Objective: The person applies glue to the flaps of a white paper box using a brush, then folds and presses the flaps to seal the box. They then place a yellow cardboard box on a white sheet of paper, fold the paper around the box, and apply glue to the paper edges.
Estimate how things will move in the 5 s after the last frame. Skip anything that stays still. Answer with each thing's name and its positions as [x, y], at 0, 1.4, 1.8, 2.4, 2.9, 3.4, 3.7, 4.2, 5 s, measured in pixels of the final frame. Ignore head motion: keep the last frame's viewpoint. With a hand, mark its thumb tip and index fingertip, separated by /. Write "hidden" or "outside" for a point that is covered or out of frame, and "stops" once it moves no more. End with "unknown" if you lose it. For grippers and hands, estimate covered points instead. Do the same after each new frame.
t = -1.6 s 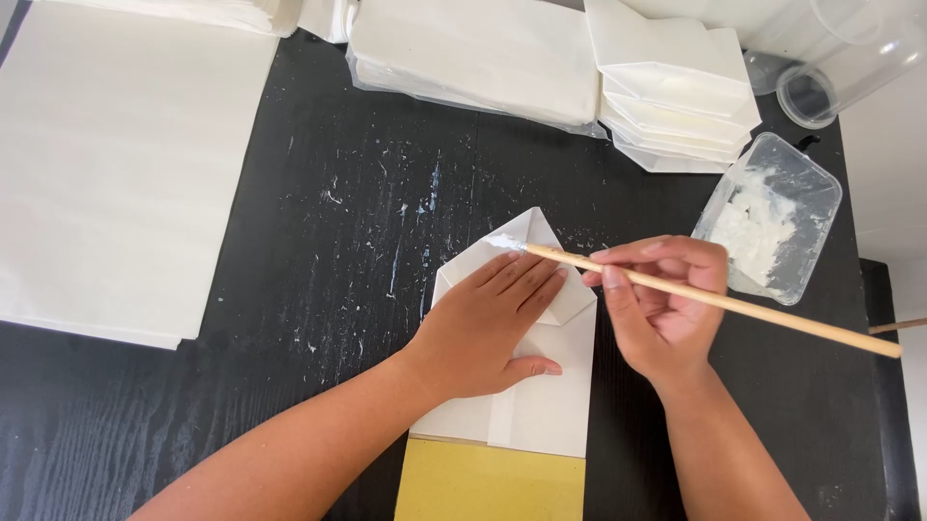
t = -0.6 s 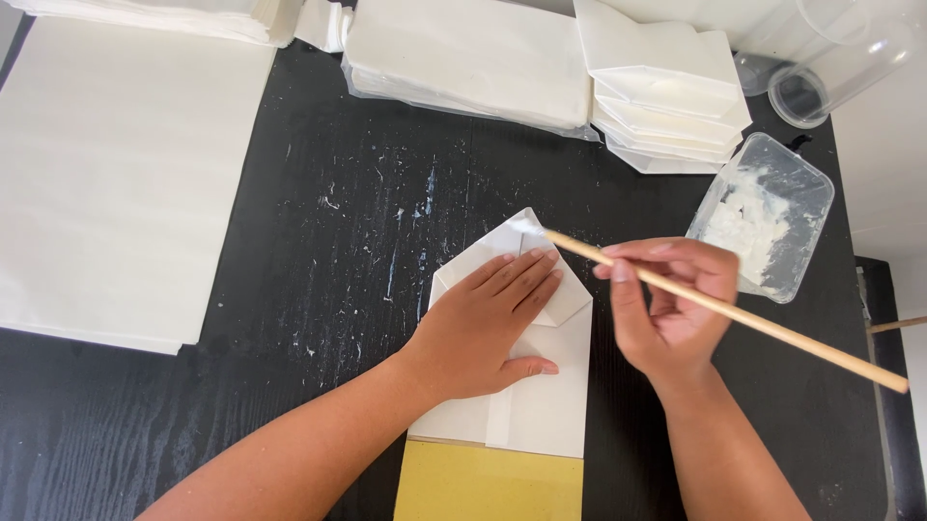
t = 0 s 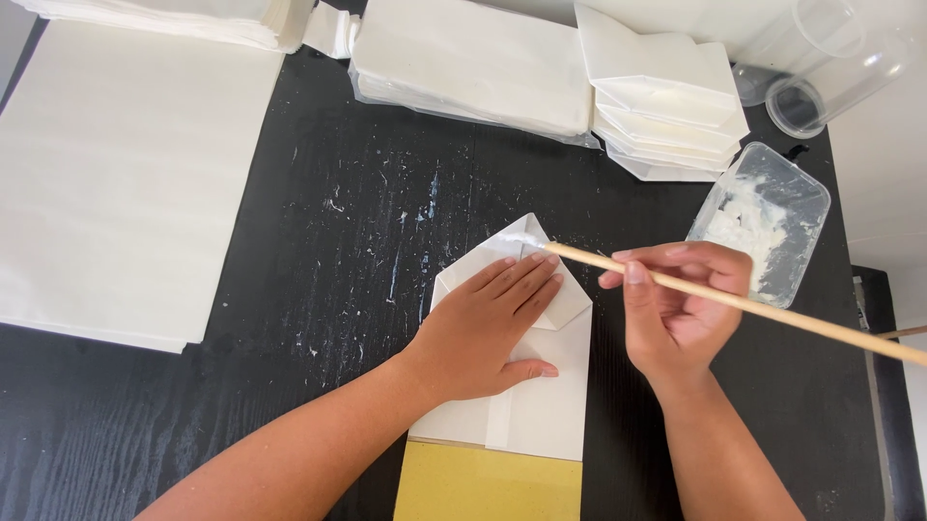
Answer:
wooden-handled glue brush: [720, 298] [703, 270] [697, 270] [725, 264] [703, 264] [708, 246] [710, 252] [718, 249] [725, 264]
right hand: [632, 266]/[671, 256] [624, 246]/[660, 244] [617, 250]/[651, 247] [654, 237]/[686, 241] [630, 246]/[667, 242] [648, 227]/[675, 226] [643, 235]/[676, 232] [654, 225]/[683, 226] [660, 248]/[696, 230]

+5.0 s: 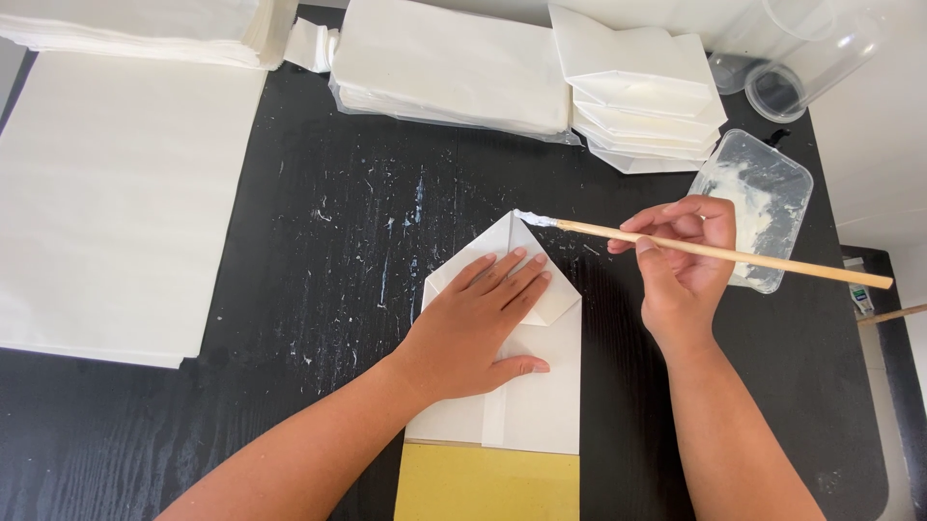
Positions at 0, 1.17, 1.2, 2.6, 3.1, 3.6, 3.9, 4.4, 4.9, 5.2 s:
wooden-handled glue brush: [704, 250] [716, 265] [718, 264] [738, 272] [726, 273] [722, 276] [756, 222] [698, 255] [647, 246] [646, 252]
left hand: [548, 369]/[548, 280] [550, 370]/[548, 281] [550, 371]/[548, 281] [546, 363]/[551, 284] [548, 363]/[551, 284] [544, 361]/[548, 283] [544, 366]/[552, 286] [519, 290]/[487, 225] [513, 295]/[492, 238] [514, 298]/[501, 247]
right hand: [641, 239]/[674, 219] [638, 246]/[660, 252] [638, 246]/[660, 251] [661, 253]/[672, 264] [647, 255]/[654, 262] [647, 256]/[649, 267] [723, 204]/[736, 208] [682, 278]/[669, 208] [655, 261]/[645, 229] [664, 267]/[639, 261]

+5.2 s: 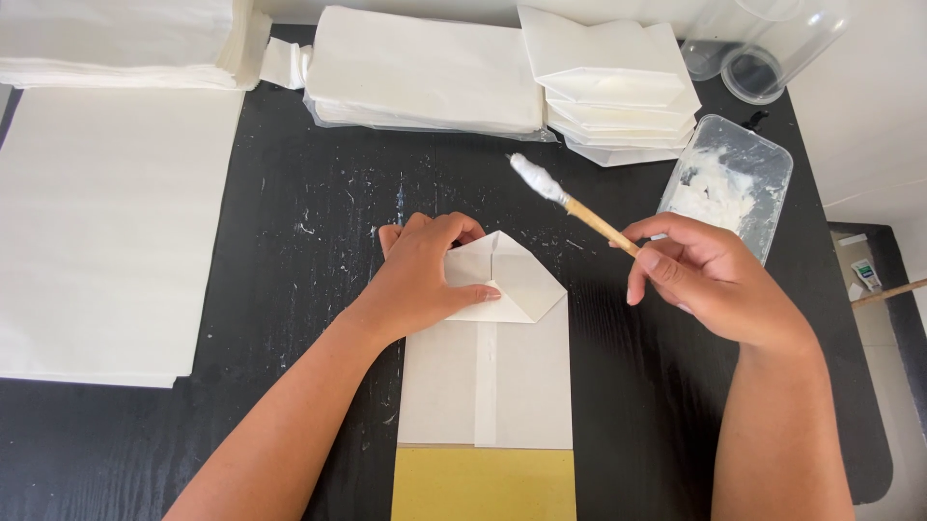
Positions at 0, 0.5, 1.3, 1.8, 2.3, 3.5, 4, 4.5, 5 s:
wooden-handled glue brush: [623, 242] [617, 263] [600, 275] [587, 289] [627, 258] [604, 259] stops
white folded paper wrapped around yellow cardboard: [485, 397] [482, 414] [483, 410] [436, 389] stops
left hand: [497, 296]/[482, 247] [485, 312]/[496, 257] [509, 375]/[517, 312] [447, 332]/[488, 304] [531, 369]/[526, 289] [533, 356]/[508, 269] [532, 355]/[508, 271] [528, 355]/[509, 277] [526, 353]/[508, 290]
right hand: [641, 255]/[617, 251] [617, 269]/[601, 262] [600, 275]/[591, 285] [581, 286]/[574, 299] [606, 259]/[595, 255] [586, 262]/[575, 257] [589, 264]/[578, 259] [584, 265]/[576, 263] [598, 270]/[579, 263]

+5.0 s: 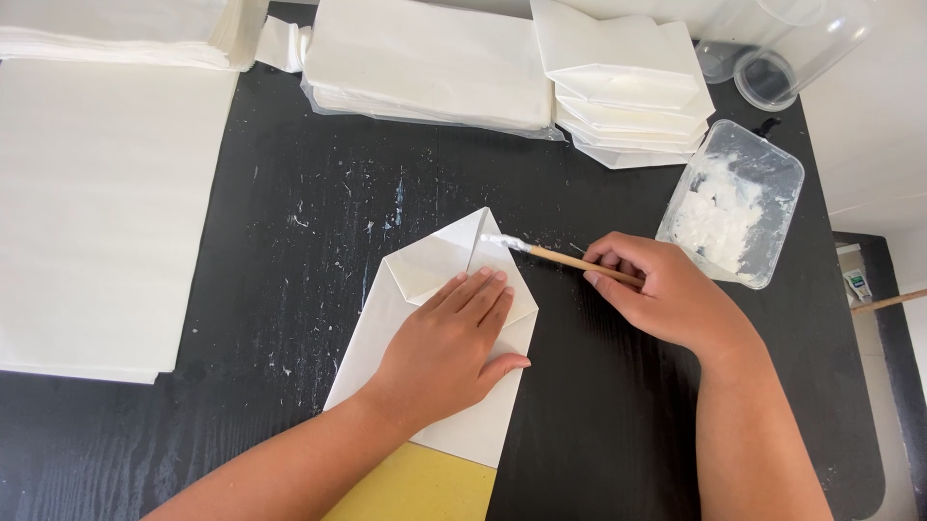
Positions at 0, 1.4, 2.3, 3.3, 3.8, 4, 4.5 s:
wooden-handled glue brush: [611, 272] [615, 282] [609, 266] [903, 191] [913, 190] outside [821, 177]
left hand: [525, 360]/[509, 294] [527, 362]/[506, 301] [525, 359]/[508, 299] [525, 361]/[511, 298] [522, 361]/[517, 298] [525, 363]/[521, 301] [458, 311]/[503, 285]
right hand: [602, 277]/[582, 269] [601, 285]/[592, 289] [600, 268]/[577, 250] [926, 203]/[921, 165] [884, 182]/[887, 184] [905, 175]/[917, 179] [800, 179]/[802, 171]

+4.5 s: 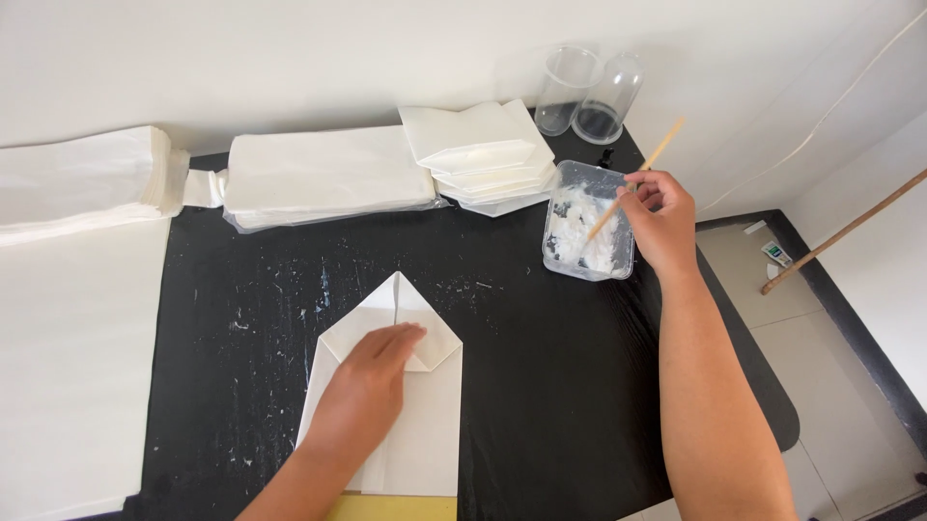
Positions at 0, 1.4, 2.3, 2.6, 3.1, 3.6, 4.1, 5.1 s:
white folded paper wrapped around yellow cardboard: [380, 450] [417, 424] [419, 421] [420, 421] [420, 420] [423, 420] [422, 420] [412, 414]
left hand: [388, 364]/[420, 332] [386, 340]/[367, 298] [382, 337]/[385, 317] [384, 337]/[389, 330] [377, 339]/[364, 316] [377, 338]/[352, 315] [384, 338]/[390, 323] [380, 346]/[382, 301]
right hand: [622, 189]/[622, 183] [429, 349]/[404, 339] [426, 337]/[411, 308] [420, 342]/[396, 324] [425, 343]/[407, 311] [425, 345]/[410, 309] [429, 343]/[408, 311] [419, 337]/[390, 302]

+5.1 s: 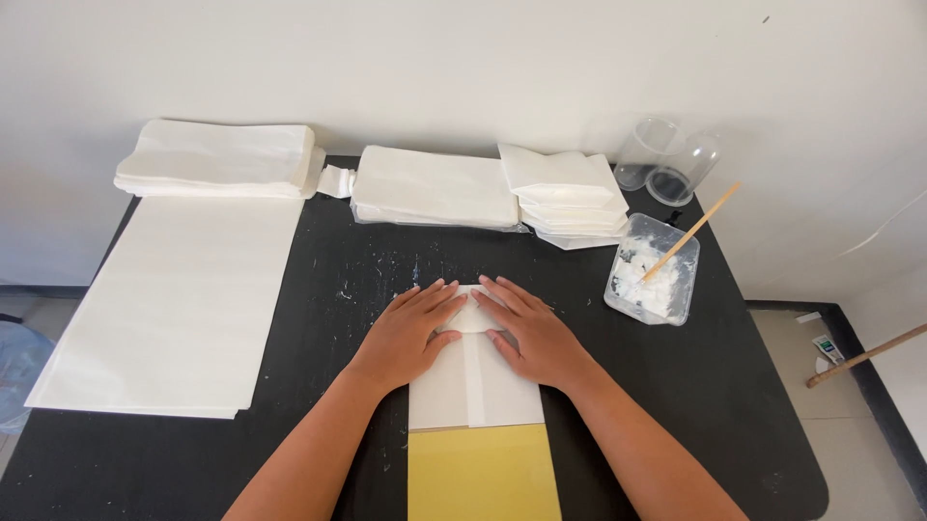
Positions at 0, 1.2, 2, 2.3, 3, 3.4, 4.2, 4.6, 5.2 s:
left hand: [461, 334]/[467, 299] [445, 326]/[448, 306] [449, 322]/[457, 305] [447, 322]/[454, 303] [447, 319]/[457, 305] [446, 316]/[453, 308] [450, 318]/[451, 284] [450, 320]/[456, 302] [447, 319]/[451, 288]
right hand: [492, 335]/[473, 301] [480, 327]/[472, 306] stops

